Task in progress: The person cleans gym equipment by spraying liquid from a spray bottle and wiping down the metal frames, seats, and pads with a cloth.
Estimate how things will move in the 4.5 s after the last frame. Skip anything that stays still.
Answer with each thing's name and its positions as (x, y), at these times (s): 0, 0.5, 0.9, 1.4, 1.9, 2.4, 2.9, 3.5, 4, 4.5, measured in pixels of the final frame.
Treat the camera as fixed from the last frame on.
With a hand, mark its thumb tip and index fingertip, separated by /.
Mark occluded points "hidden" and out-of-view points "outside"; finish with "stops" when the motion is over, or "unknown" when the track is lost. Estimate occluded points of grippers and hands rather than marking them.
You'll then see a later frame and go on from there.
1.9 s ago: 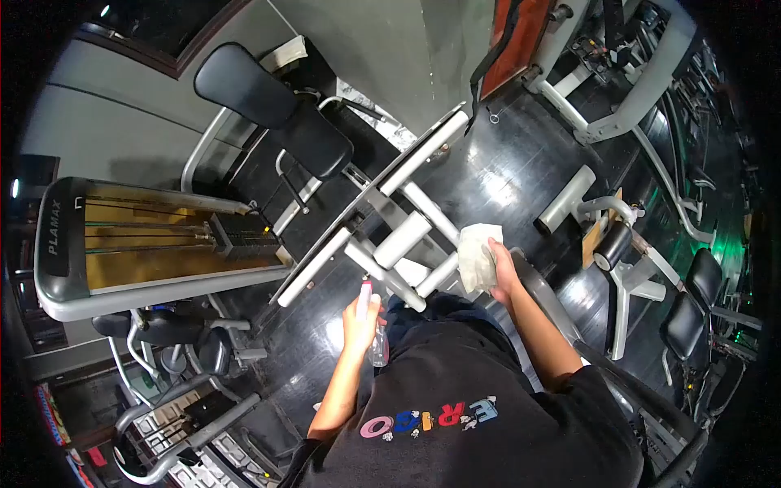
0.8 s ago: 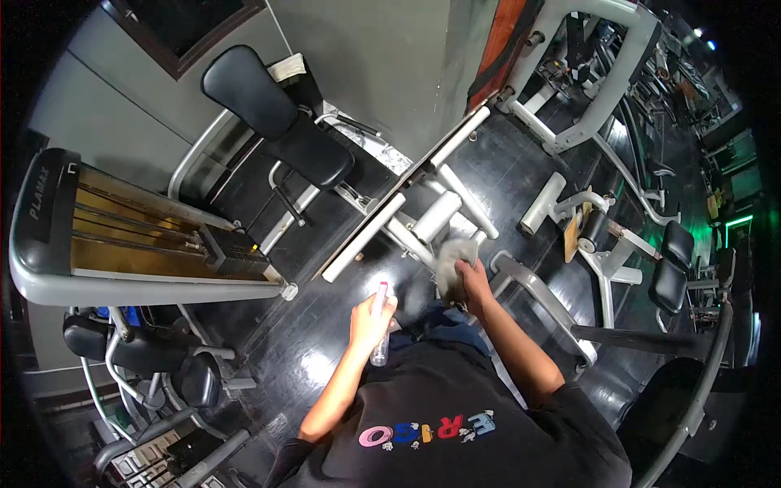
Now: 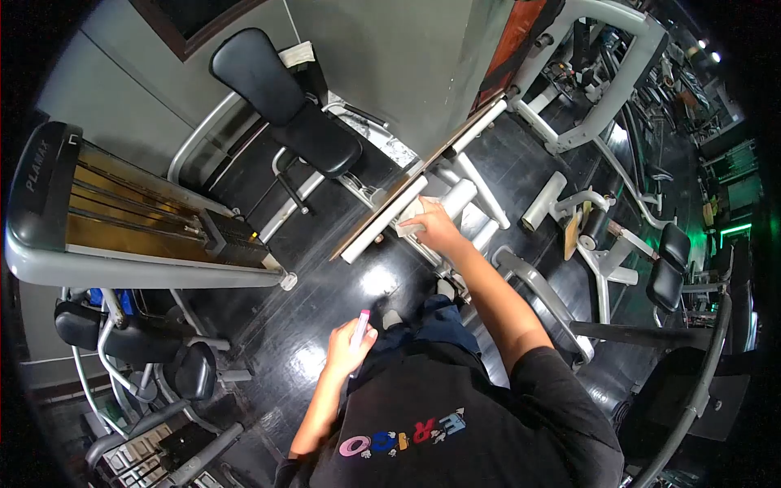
clear spray bottle with pink nozzle: (359, 339) (370, 340) (387, 322) (398, 313) (388, 333) (378, 333) (363, 347) (365, 348) (364, 356) (379, 329)
off-white cleaning cloth: (412, 217) (432, 214) (437, 218) (429, 220) (430, 236) (476, 225) (467, 214) (415, 218) (390, 261) (426, 287)
left hand: (374, 332)/(367, 332) (387, 334)/(380, 333) (403, 313)/(396, 312) (413, 304)/(405, 303) (404, 325)/(397, 322) (394, 328)/(389, 326) (378, 345)/(374, 343) (380, 349)/(376, 344) (379, 355)/(375, 351) (396, 326)/(391, 323)
right hand: (419, 233)/(403, 225) (440, 233)/(428, 228) (418, 202)/(411, 197) (442, 242)/(428, 235) (446, 255)/(427, 248) (495, 208)/(481, 209) (482, 209)/(473, 207) (411, 237)/(403, 224) (393, 252)/(396, 246) (434, 277)/(425, 278)

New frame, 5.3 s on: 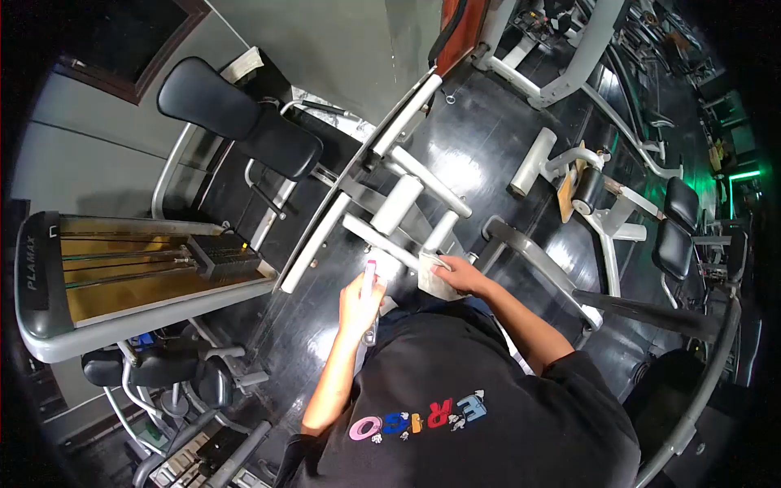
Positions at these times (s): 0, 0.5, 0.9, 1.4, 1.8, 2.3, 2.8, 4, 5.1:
clear spray bottle with pink nozzle: (369, 299) (395, 277) (406, 266) (392, 284) (376, 301) (357, 292) (350, 275) (395, 239) (395, 267)
off-white cleaning cloth: (436, 276) (461, 255) (465, 239) (398, 195) (389, 206) (401, 211) (443, 205) (470, 224) (406, 161)
left hand: (383, 281)/(379, 285) (407, 247)/(402, 261) (417, 237)/(412, 249) (398, 256)/(395, 264) (384, 273)/(380, 280) (372, 280)/(367, 284) (369, 275)/(361, 272) (408, 198)/(407, 210) (397, 240)/(396, 245)
right hand: (433, 269)/(432, 266) (458, 247)/(455, 248) (462, 232)/(458, 232) (402, 224)/(389, 206) (375, 217)/(379, 210) (411, 244)/(397, 232) (452, 203)/(450, 198) (486, 215)/(476, 214) (417, 186)/(405, 170)

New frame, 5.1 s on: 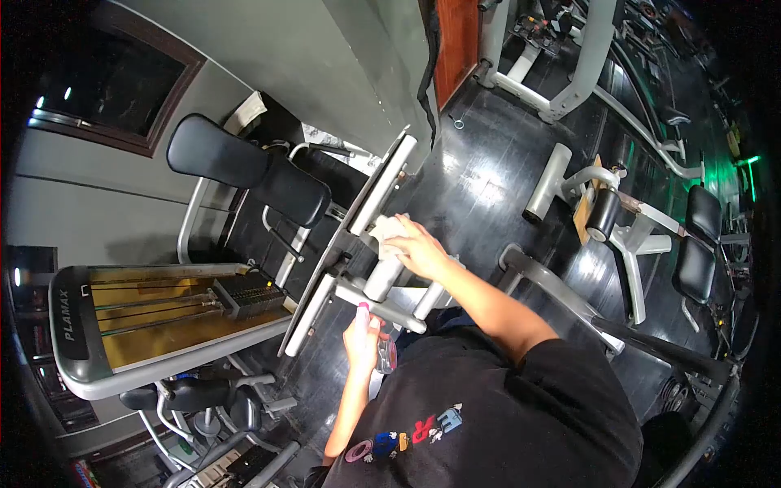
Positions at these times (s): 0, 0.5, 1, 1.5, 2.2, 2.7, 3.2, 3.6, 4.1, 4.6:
clear spray bottle with pink nozzle: (376, 342) (352, 349) (373, 347) (373, 351) (407, 316) (415, 322) (392, 354) (385, 354) (399, 340) (399, 352)
off-white cleaning cloth: (388, 232) (382, 231) (395, 213) (422, 229) (490, 268) (490, 268) (386, 230) (442, 265) (442, 262) (438, 256)
left hand: (375, 319)/(378, 320) (347, 326)/(352, 325) (379, 331)/(380, 332) (386, 342)/(384, 341) (425, 303)/(414, 312) (435, 309)/(425, 320) (406, 338)/(402, 345) (398, 342)/(394, 348) (414, 331)/(410, 335) (415, 344)/(410, 347)
right hand: (401, 256)/(387, 241) (389, 247)/(375, 236) (399, 225)/(393, 217) (428, 239)/(426, 237) (495, 265)/(488, 259) (491, 279)/(489, 273) (400, 249)/(385, 226) (457, 282)/(438, 271) (450, 281)/(436, 272) (446, 272)/(434, 261)

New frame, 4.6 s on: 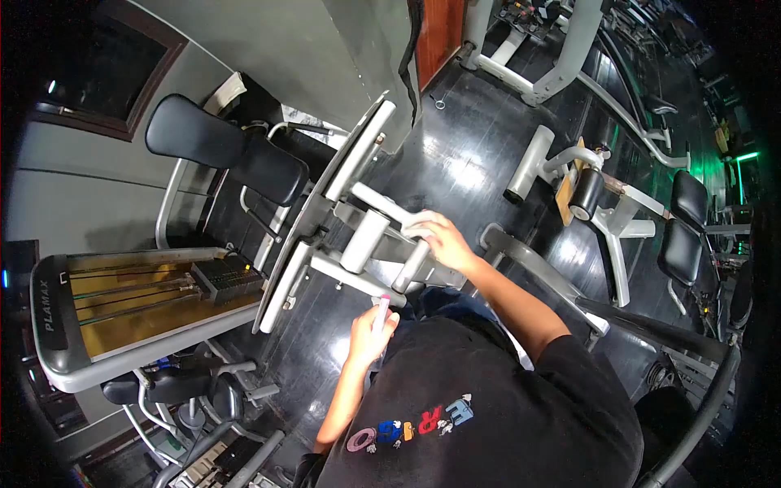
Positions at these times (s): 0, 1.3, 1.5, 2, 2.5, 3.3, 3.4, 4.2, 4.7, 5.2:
clear spray bottle with pink nozzle: (378, 325) (380, 311) (386, 295) (381, 292) (393, 309) (394, 328) (386, 335) (386, 319) (363, 332) (337, 355)
off-white cleaning cloth: (417, 226) (457, 219) (471, 229) (365, 196) (441, 233) (380, 213) (406, 222) (464, 276) (413, 283) (396, 254)
left hand: (395, 316)/(390, 319) (397, 306)/(389, 310) (405, 290)/(396, 294) (400, 283)/(392, 288) (410, 304)/(399, 313) (410, 329)/(398, 332) (402, 336)/(393, 339) (401, 320)/(393, 321) (379, 335)/(371, 337) (352, 356)/(348, 355)
right hand: (426, 243)/(414, 231) (464, 212)/(454, 215) (482, 218)/(472, 217) (367, 209)/(356, 195) (451, 241)/(444, 232) (382, 242)/(372, 229) (407, 249)/(399, 234) (476, 258)/(463, 261) (418, 273)/(411, 271) (403, 236)/(401, 236)

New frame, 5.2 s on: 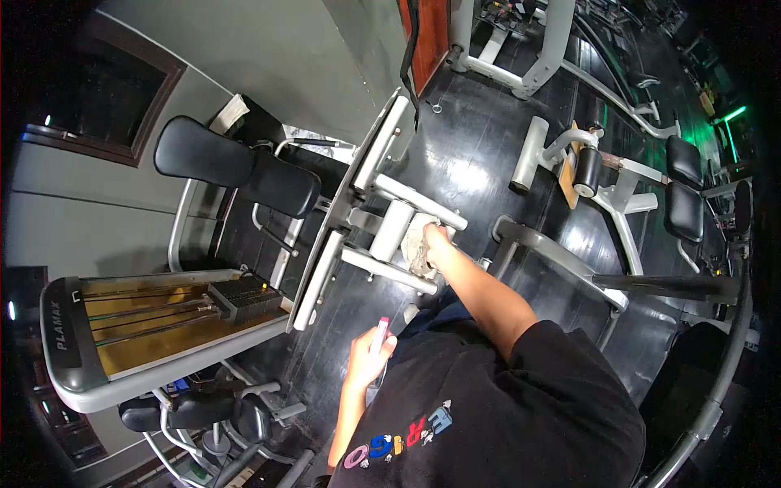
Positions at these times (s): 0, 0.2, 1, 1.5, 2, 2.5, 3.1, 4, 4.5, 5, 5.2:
clear spray bottle with pink nozzle: (378, 342) (372, 354) (372, 345) (370, 324) (379, 323) (365, 344) (358, 354) (356, 364) (361, 349) (354, 362) (356, 355)
off-white cleaning cloth: (420, 245) (417, 248) (437, 220) (468, 262) (473, 315) (434, 272) (467, 311) (403, 308) (401, 297) (390, 301) (413, 307)
left hand: (394, 340)/(389, 340) (388, 343)/(386, 344) (389, 341)/(385, 338) (385, 322)/(381, 329) (392, 325)/(384, 330) (377, 342)/(369, 348) (371, 354)/(366, 354) (369, 363)/(359, 364) (375, 353)/(367, 350) (368, 363)/(362, 360) (371, 357)/(364, 354)
right hand: (425, 226)/(422, 228) (426, 238)/(422, 237) (446, 218)/(433, 215) (479, 254)/(472, 250) (477, 313)/(475, 306) (434, 283)/(437, 269) (470, 320)/(467, 312) (423, 299)/(409, 294) (400, 292)/(392, 292) (399, 301)/(396, 290) (419, 305)/(417, 300)

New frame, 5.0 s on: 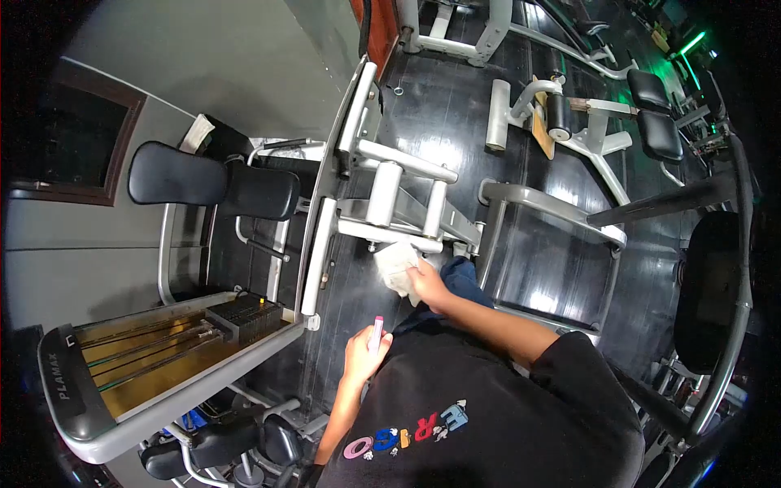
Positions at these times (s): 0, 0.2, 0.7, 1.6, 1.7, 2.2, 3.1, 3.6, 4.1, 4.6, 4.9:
clear spray bottle with pink nozzle: (375, 339) (376, 330) (398, 300) (396, 304) (395, 306) (394, 320) (409, 279) (418, 288) (411, 307) (383, 370) (384, 355)
off-white cleaning cloth: (397, 268) (422, 272) (459, 270) (463, 267) (464, 264) (437, 184) (446, 234) (426, 186) (420, 218) (462, 249) (427, 276)
left hand: (390, 336)/(382, 336) (392, 328)/(383, 327) (417, 296)/(405, 308) (413, 301)/(402, 304) (412, 302)/(403, 304) (409, 311)/(401, 313) (423, 265)/(416, 270) (433, 279)/(426, 286) (423, 305)/(418, 308) (397, 369)/(391, 371) (400, 357)/(390, 354)
right hand: (407, 265)/(401, 257) (427, 269)/(424, 265) (465, 269)/(460, 264) (469, 267)/(465, 262) (472, 263)/(469, 257) (433, 204)/(428, 190) (450, 225)/(442, 222) (442, 190)/(430, 187) (425, 224)/(413, 215) (472, 254)/(470, 241) (438, 264)/(431, 259)

